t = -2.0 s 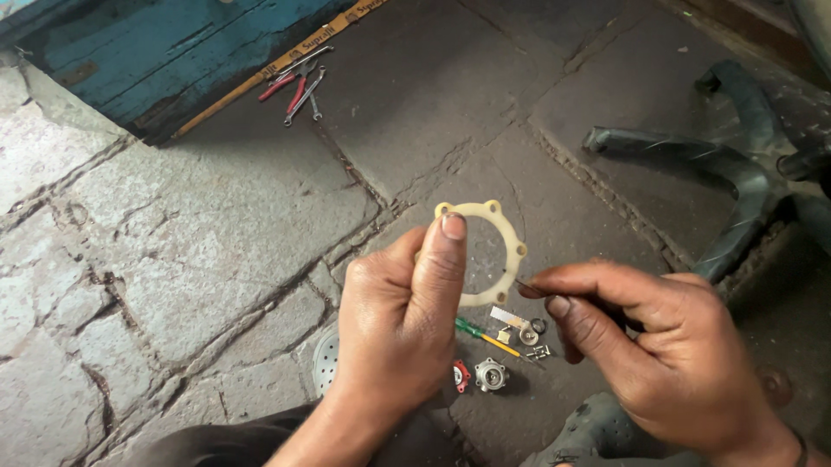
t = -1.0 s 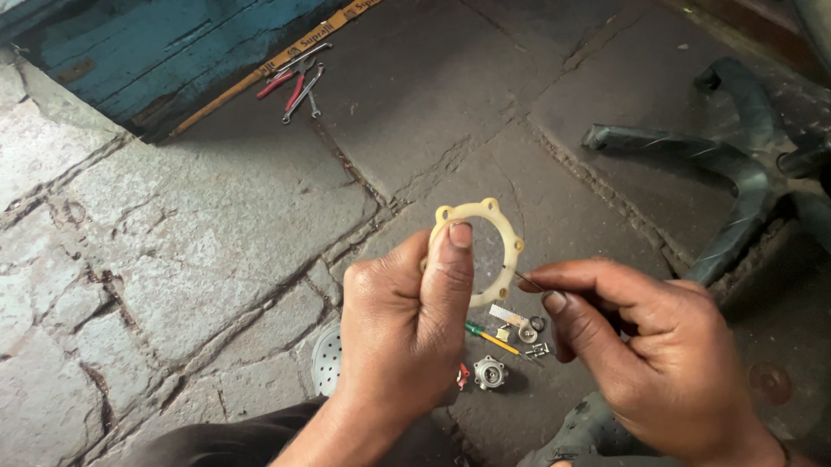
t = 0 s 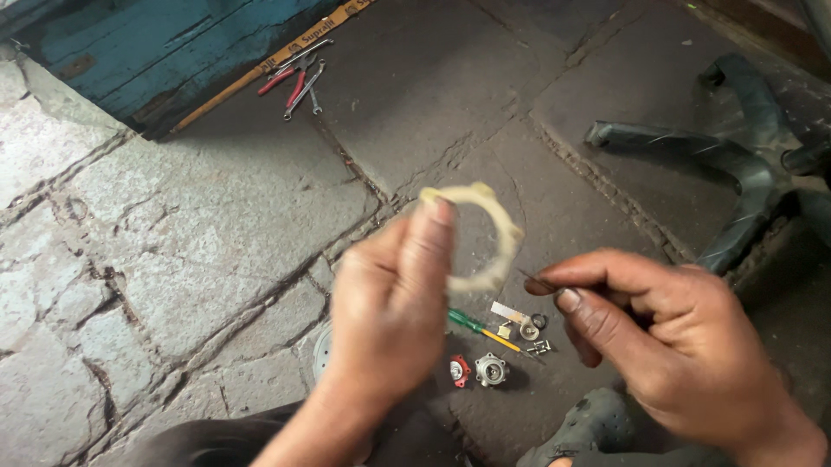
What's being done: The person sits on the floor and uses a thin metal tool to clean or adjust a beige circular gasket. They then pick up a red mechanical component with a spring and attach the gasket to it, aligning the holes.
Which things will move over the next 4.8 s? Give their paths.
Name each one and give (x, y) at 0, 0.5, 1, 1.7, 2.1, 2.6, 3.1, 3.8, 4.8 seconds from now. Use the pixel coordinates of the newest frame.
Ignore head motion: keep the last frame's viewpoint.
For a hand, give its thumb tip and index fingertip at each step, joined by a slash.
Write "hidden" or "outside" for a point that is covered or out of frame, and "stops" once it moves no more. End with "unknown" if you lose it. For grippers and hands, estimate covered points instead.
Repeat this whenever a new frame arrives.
beige ring gasket: (467, 239) (431, 223) (443, 228) (468, 248) (473, 256) (458, 242) (469, 252) stops
thin metal needle file: (540, 283) (533, 288) (550, 270) (531, 273) (531, 286) (533, 282) (533, 285) (536, 292) (524, 288)
dark grey sandpaper piece: hidden (419, 365) (431, 357) (445, 374) (444, 381) (445, 384) (447, 387) hidden hidden
left hand: (434, 209)/(450, 267) (388, 199)/(419, 265) (401, 202)/(428, 267) (430, 218)/(451, 281) (441, 223)/(455, 286) (429, 210)/(454, 267) (442, 221)/(465, 277) (454, 224)/(463, 282) (463, 229)/(459, 286)
right hand: (570, 304)/(544, 287) (556, 311)/(533, 290) (561, 297)/(542, 219) (559, 295)/(541, 265) (559, 303)/(537, 285) (559, 302)/(538, 280) (558, 303)/(538, 283) (558, 304)/(538, 285) (545, 309)/(524, 290)

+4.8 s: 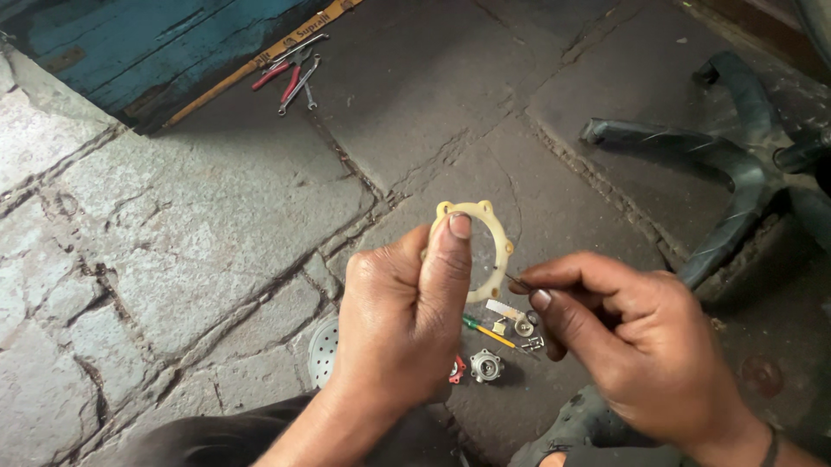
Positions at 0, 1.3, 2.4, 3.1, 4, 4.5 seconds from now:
beige ring gasket: (467, 253) (480, 260) (459, 237) (472, 245) (482, 264) (470, 255)
thin metal needle file: (522, 284) (541, 299) (537, 282) (536, 279) (540, 304) (525, 287)
left hand: (462, 224)/(458, 282) (455, 228)/(458, 287) (427, 212)/(454, 265) (435, 221)/(455, 279) (461, 234)/(466, 293) (461, 226)/(467, 280)
right hand: (543, 305)/(522, 286) (568, 320)/(550, 304) (564, 306)/(542, 288) (563, 301)/(541, 285) (566, 312)/(539, 308) (548, 308)/(523, 295)

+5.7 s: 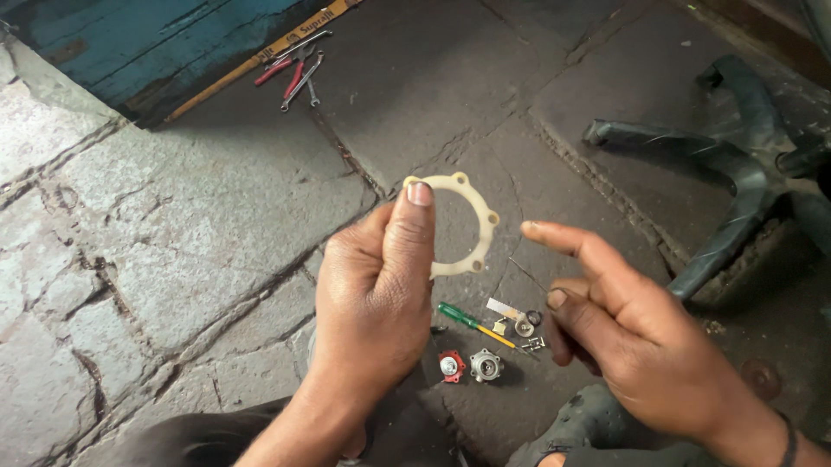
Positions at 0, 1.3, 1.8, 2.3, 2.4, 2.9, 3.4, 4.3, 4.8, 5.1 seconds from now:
beige ring gasket: (445, 226) (490, 268) (476, 258) (469, 243) (462, 241) (464, 239) (480, 231) (494, 231) (485, 268) (482, 260)
thin metal needle file: (532, 278) (552, 285) (533, 284) (531, 283) (525, 288) (511, 291) (522, 285) (537, 284) (536, 302) (534, 290)
dark grey sandpaper piece: hidden (448, 389) (452, 388) (447, 378) (441, 380) (458, 376) hidden hidden hidden hidden
left hand: (416, 196)/(443, 253) (463, 235)/(457, 308) (455, 226)/(469, 287) (429, 215)/(455, 282) (425, 218)/(454, 275) (435, 226)/(465, 273) (472, 237)/(478, 272) (480, 244)/(490, 284) (464, 218)/(448, 288) (457, 213)/(449, 288)
right hand: (558, 300)/(523, 246) (564, 299)/(546, 302) (558, 301)/(551, 269) (560, 298)/(529, 285) (544, 313)/(521, 296) (528, 315)/(516, 289) (536, 308)/(520, 286) (549, 305)/(521, 289) (552, 326)/(524, 308) (547, 308)/(537, 267)

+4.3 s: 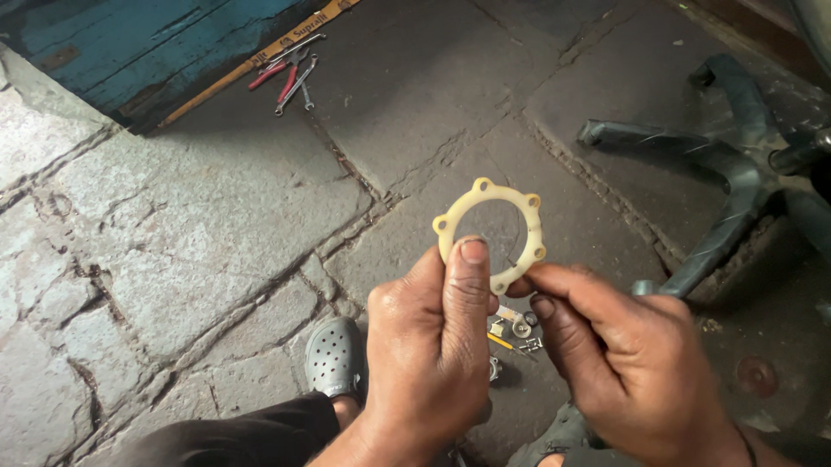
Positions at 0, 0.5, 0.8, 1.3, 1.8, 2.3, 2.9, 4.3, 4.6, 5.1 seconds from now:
beige ring gasket: (488, 236) (479, 272) (477, 265) (452, 248) (465, 254) (464, 251) (471, 259) (472, 259) (468, 259) (471, 253)
thin metal needle file: (532, 288) (531, 305) (529, 294) (530, 295) (527, 299) (529, 289) (531, 298) (525, 286) (532, 302) (533, 291)
dark grey sandpaper piece: hidden hidden hidden (420, 369) (430, 378) (431, 376) hidden hidden hidden (435, 379)
left hand: (474, 249)/(485, 289) (458, 223)/(443, 293) (451, 218)/(444, 293) (420, 208)/(437, 275) (429, 211)/(443, 277) (422, 213)/(444, 272) (441, 221)/(451, 285) (443, 217)/(448, 287) (441, 217)/(452, 279) (437, 216)/(448, 279)
right hand: (544, 309)/(517, 293) (548, 330)/(520, 312) (542, 311)/(531, 271) (558, 324)/(531, 305) (544, 320)/(525, 285) (549, 317)/(527, 286) (548, 321)/(525, 289) (550, 303)/(537, 265) (557, 321)/(508, 314) (549, 313)/(528, 275)

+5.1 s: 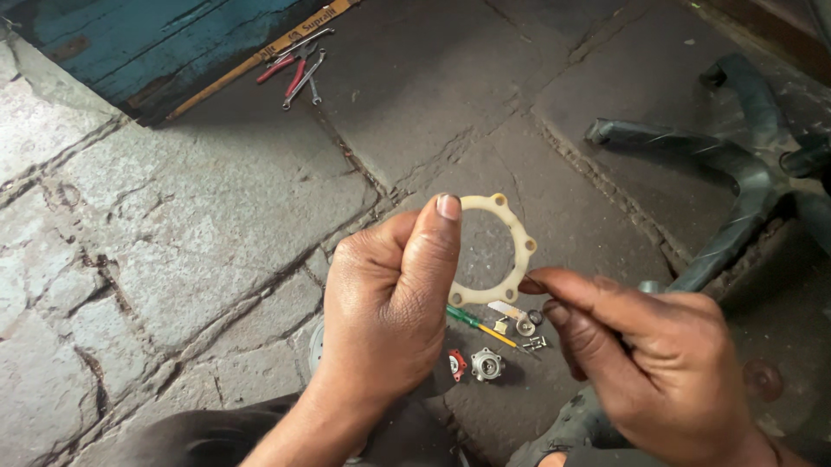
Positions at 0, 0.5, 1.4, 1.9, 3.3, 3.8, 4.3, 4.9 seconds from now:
beige ring gasket: (479, 249) (487, 265) (483, 263) (450, 242) (487, 269) (504, 278) (480, 262) (454, 235)
thin metal needle file: (540, 288) (540, 304) (534, 303) (547, 273) (535, 305) (549, 319) (529, 302) (532, 275)
dark grey sandpaper piece: (441, 375) hidden hidden hidden hidden hidden hidden (425, 339)
left hand: (446, 212)/(456, 276) (466, 222)/(468, 280) (458, 218)/(457, 283) (410, 195)/(428, 260) (465, 225)/(468, 286) (488, 238)/(488, 284) (447, 211)/(459, 265) (419, 197)/(430, 253)
right hand: (557, 310)/(536, 273) (566, 319)/(518, 311) (558, 312)/(529, 304) (571, 303)/(535, 290) (559, 310)/(529, 300) (575, 320)/(552, 355) (546, 323)/(518, 307) (553, 302)/(525, 269)

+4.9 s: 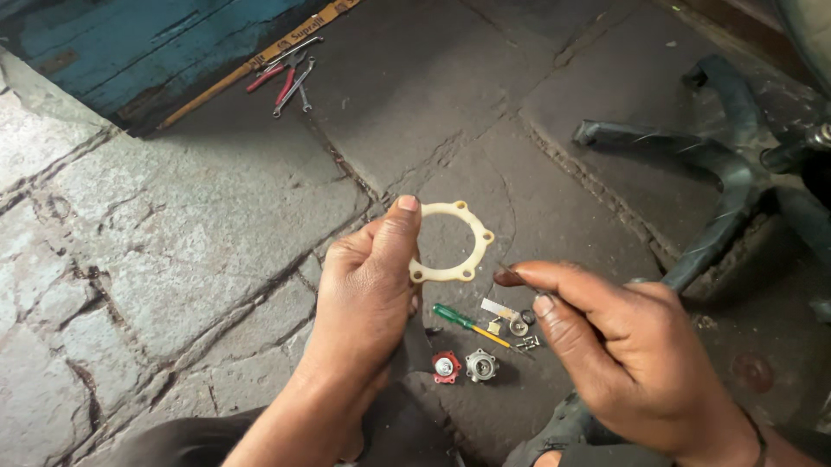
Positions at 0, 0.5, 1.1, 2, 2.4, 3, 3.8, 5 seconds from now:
beige ring gasket: (441, 241) (446, 243) (453, 248) (455, 244) (453, 261) (483, 284) (483, 282) (468, 271)
thin metal needle file: (519, 279) (518, 282) (514, 292) (589, 329) (619, 344) hidden hidden hidden
dark grey sandpaper piece: (415, 345) (423, 349) (423, 348) (530, 274) (597, 277) (496, 299) (510, 256) (492, 309)
left hand: (406, 205)/(419, 259) (410, 204)/(424, 263) (421, 206)/(444, 258) (409, 226)/(441, 265) (424, 240)/(443, 296) (452, 258)/(466, 304) (451, 267)/(469, 301) (419, 235)/(449, 288)
right hand: (540, 305)/(512, 273) (535, 304)/(512, 273) (537, 303)/(494, 307) (535, 279)/(524, 286) (591, 289)/(570, 281) (513, 314)/(522, 301) (523, 270)/(540, 262) (513, 326)/(517, 314)

